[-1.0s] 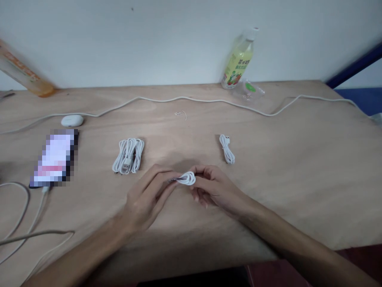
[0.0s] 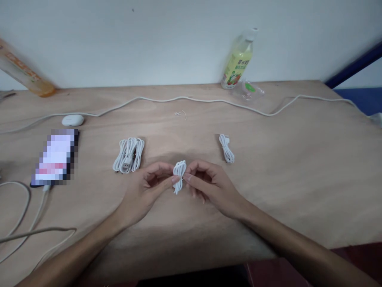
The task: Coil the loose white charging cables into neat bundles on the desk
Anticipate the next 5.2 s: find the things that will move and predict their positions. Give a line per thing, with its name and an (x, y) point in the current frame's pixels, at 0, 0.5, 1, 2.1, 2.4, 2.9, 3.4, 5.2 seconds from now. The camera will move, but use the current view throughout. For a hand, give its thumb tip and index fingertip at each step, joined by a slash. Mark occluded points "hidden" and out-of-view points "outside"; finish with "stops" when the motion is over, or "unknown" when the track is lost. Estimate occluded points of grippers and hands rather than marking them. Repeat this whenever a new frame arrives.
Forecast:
white USB charging cable: (179, 176) (181, 181) (180, 183) (174, 190) (162, 168) (161, 173) (160, 174) (157, 175)
white twist tie: (181, 177) (183, 185) (177, 179) (181, 174) (184, 167) (183, 170) (185, 172) (183, 168)
left hand: (179, 177)/(182, 175) (182, 180)/(184, 182) (188, 190)/(194, 166) (183, 195)/(182, 195) (179, 172)/(177, 175) (184, 177)/(176, 186) (183, 177)/(178, 182) (180, 175)/(178, 179)
right hand: (181, 175)/(187, 183) (183, 179)/(186, 183) (183, 176)/(182, 178) (185, 172)/(188, 180) (189, 166)/(193, 172) (189, 168)/(191, 173) (190, 166)/(189, 170) (181, 174)/(186, 183)

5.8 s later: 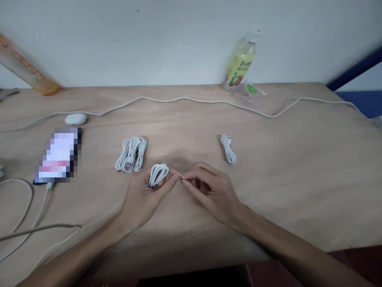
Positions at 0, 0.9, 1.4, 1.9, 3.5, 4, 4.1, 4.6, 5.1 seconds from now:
white USB charging cable: (158, 175) (156, 176) (154, 176) (157, 174) (164, 172) (165, 187) (165, 190) (167, 180) (179, 180)
white twist tie: (181, 176) (182, 176) (183, 175) (184, 172) (194, 156) stops
left hand: (179, 175)/(177, 181) (177, 175)/(176, 180) (178, 174)/(176, 180) (179, 172)/(179, 178) (171, 157)/(180, 157) (174, 163)/(174, 169) (176, 170)/(175, 175) (176, 169)/(181, 173) (172, 152)/(198, 168)
right hand: (184, 180)/(181, 186) (188, 179)/(186, 187) (186, 181)/(188, 186) (185, 174)/(188, 180) (205, 147)/(199, 146) (118, 162)/(110, 174) (93, 153)/(77, 166) (105, 129)/(87, 132) (194, 172)/(177, 167)

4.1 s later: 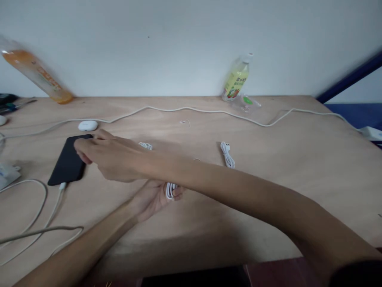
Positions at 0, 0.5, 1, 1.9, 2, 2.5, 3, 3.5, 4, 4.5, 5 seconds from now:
white USB charging cable: (171, 191) (173, 182) (183, 181) (181, 174) (183, 170) (183, 169) (186, 167) (187, 173) (187, 176) (186, 168) (185, 169)
left hand: (181, 172)/(180, 178) (181, 172)/(185, 176) (177, 156)/(200, 171) (183, 168)/(185, 165) (185, 170)/(186, 165) (193, 175)/(193, 174) (190, 178)/(190, 167) (179, 163)/(178, 181) (175, 159)/(180, 166) (174, 159)/(176, 177) (175, 162)/(177, 181)
right hand: (107, 156)/(94, 166) (119, 134)/(104, 137) (196, 175)/(182, 170) (197, 175)/(196, 177) (198, 174)/(197, 177) (190, 176)/(192, 179) (190, 175)/(194, 176) (196, 168)/(199, 174) (200, 171)/(205, 182) (200, 166)/(199, 180) (192, 170)/(187, 171)

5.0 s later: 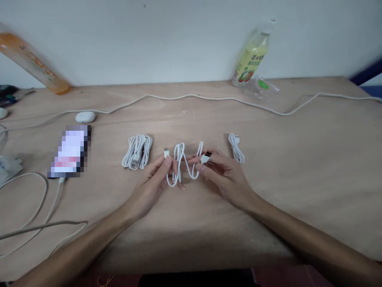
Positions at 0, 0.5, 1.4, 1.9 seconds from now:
white USB charging cable: (186, 164) (190, 169) (180, 162) (176, 160)
left hand: (174, 157)/(177, 178) (177, 160)/(179, 182) (165, 150)/(169, 169) (160, 148)/(166, 167)
right hand: (194, 165)/(188, 166) (191, 169)/(194, 141) (197, 161)/(198, 143) (204, 163)/(199, 147)

